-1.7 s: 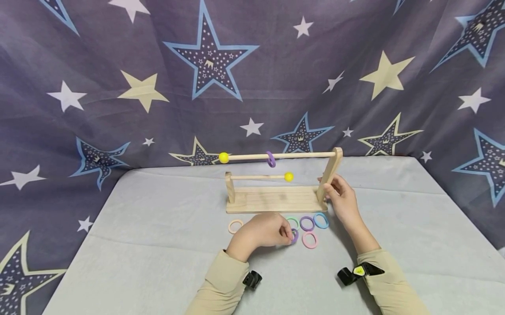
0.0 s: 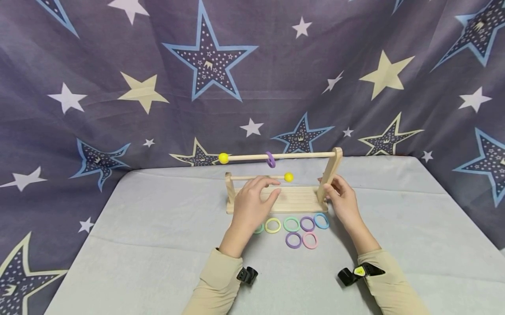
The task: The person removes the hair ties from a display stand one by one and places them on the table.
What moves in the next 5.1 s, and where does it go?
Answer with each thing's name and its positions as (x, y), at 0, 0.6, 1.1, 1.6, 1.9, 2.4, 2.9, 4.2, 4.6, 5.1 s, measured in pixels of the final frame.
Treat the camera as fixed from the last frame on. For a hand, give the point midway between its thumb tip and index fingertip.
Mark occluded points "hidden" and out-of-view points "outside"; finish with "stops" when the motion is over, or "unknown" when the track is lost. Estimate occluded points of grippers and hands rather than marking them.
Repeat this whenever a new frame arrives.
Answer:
purple hair tie: (271, 159) (271, 159) (271, 159) (271, 159) (271, 159) (270, 159) (267, 160) (247, 159) (243, 158) (235, 158)
left hand: (275, 186) (267, 177) (265, 173) (267, 168) (268, 167) (268, 167) (264, 168) (242, 166) (235, 166) (229, 166)

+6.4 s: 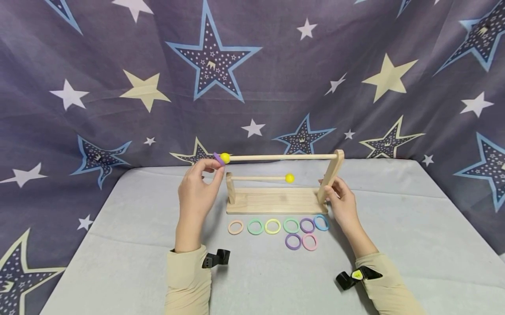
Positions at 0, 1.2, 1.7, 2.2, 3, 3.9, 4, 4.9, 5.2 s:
purple hair tie: (219, 159) (253, 178) (271, 196) (277, 207) (281, 227) (277, 239) stops
left hand: (217, 168) (248, 186) (266, 202) (270, 212) (271, 231) (269, 243) (269, 242) (267, 222) (267, 213)

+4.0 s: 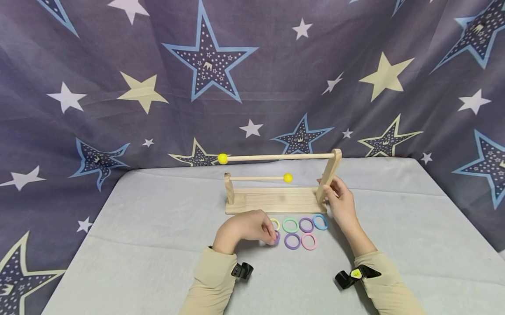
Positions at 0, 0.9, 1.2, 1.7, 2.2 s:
left hand: (268, 241) (266, 222) (265, 213) (266, 202) (265, 193)

